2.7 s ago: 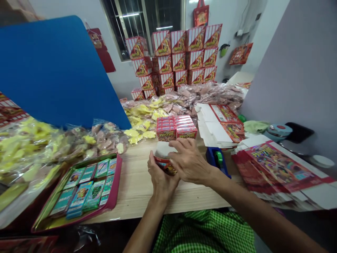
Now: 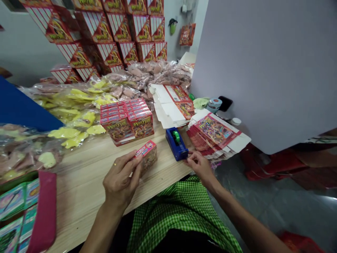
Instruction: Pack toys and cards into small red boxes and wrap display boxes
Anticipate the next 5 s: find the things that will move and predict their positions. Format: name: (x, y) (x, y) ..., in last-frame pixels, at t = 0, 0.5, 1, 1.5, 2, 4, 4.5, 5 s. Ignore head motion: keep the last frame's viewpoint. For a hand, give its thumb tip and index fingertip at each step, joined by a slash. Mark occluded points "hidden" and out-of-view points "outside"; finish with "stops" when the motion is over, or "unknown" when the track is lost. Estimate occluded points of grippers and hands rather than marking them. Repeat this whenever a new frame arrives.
small red toy box: (146, 156) (146, 154) (152, 155) (146, 158) (142, 152) (131, 165) (117, 132) (121, 133)
left hand: (139, 162)/(143, 158) (142, 165)/(144, 162) (147, 167)/(150, 158) (146, 165)/(150, 155) (140, 160)/(140, 159) (114, 176)/(112, 155) (113, 137)/(112, 137) (112, 134)/(115, 135)
right hand: (189, 159)/(192, 163) (150, 160)/(142, 149) (155, 162)/(151, 141) (150, 163)/(153, 140) (147, 163)/(148, 137) (151, 156)/(143, 143) (126, 128)/(104, 123) (123, 124)/(113, 123)

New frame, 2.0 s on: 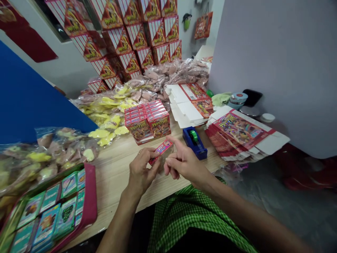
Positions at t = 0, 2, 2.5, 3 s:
small red toy box: (161, 151) (152, 162) (138, 132) (141, 133)
left hand: (159, 158)/(159, 157) (138, 172)/(136, 153) (134, 137)/(134, 137) (133, 134)/(135, 135)
right hand: (166, 161)/(166, 137) (169, 155)/(161, 143) (146, 129)/(128, 125) (143, 126)/(134, 125)

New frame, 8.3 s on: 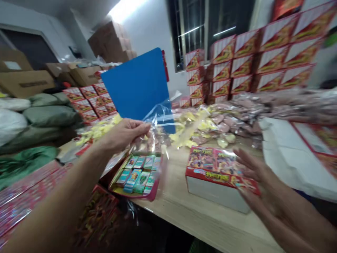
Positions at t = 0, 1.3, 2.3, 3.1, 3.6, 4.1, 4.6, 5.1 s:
clear plastic wrapping bag: (155, 137) (244, 251) outside outside (212, 225) (213, 224) (227, 216) (221, 206)
left hand: (150, 124)/(147, 137) (220, 193)/(218, 192) (233, 210)/(232, 208) (229, 212)/(230, 210) (195, 180)/(191, 182) (194, 170)/(191, 170) (189, 174)/(188, 169) (188, 169)/(188, 172)
right hand: (243, 189)/(243, 153) (269, 205)/(294, 234) (236, 211)/(227, 210) (233, 214)/(223, 210) unknown

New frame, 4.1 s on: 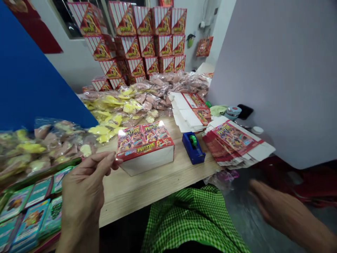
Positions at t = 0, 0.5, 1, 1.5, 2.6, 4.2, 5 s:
clear plastic wrapping bag: (145, 190) (152, 175) (148, 171) (148, 156) (147, 157) (145, 152) (139, 125)
left hand: (116, 155)/(113, 156) (110, 163)/(112, 158) (111, 157)/(112, 162) (119, 152)/(118, 148) (121, 155)/(114, 163) (122, 156)/(117, 158) (127, 123)/(122, 127)

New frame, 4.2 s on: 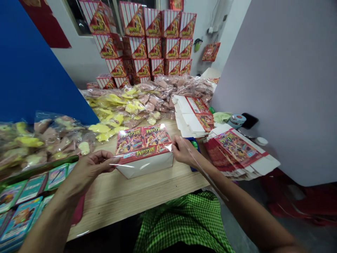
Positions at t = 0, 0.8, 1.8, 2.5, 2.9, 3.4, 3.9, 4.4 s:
small red toy box: (130, 141) (130, 141) (130, 171) hidden hidden hidden hidden hidden
red display box of toy packs: (144, 150) (144, 150) (149, 171) (151, 191) (152, 191) (153, 187) (148, 185) (144, 165)
clear plastic wrapping bag: (145, 156) (140, 127) (148, 157) (150, 179) (150, 181) (152, 177) (147, 176) (145, 165)
left hand: (121, 159)/(115, 160) (128, 124)/(123, 128) (119, 140)/(121, 145) (122, 160)/(120, 166) (120, 159)/(121, 163) (121, 159)/(117, 164) unknown
right hand: (169, 146)/(174, 146) (158, 127)/(157, 127) (165, 136)/(170, 139) (165, 151)/(168, 149) (170, 151)/(173, 154) (169, 145)/(173, 149) (167, 142)/(173, 143) (171, 154)/(175, 159)

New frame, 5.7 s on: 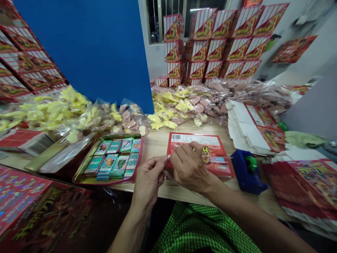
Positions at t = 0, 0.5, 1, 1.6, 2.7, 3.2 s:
left hand: (171, 155)/(167, 165) (169, 158)/(170, 159) (170, 160)/(174, 160) (168, 157)/(169, 161) (174, 167)/(174, 183) (173, 168)/(175, 170)
right hand: (175, 158)/(172, 164) (175, 156)/(173, 161) (173, 158)/(168, 159) (186, 144)/(184, 144) (184, 169)/(180, 177) (182, 166)/(179, 171)

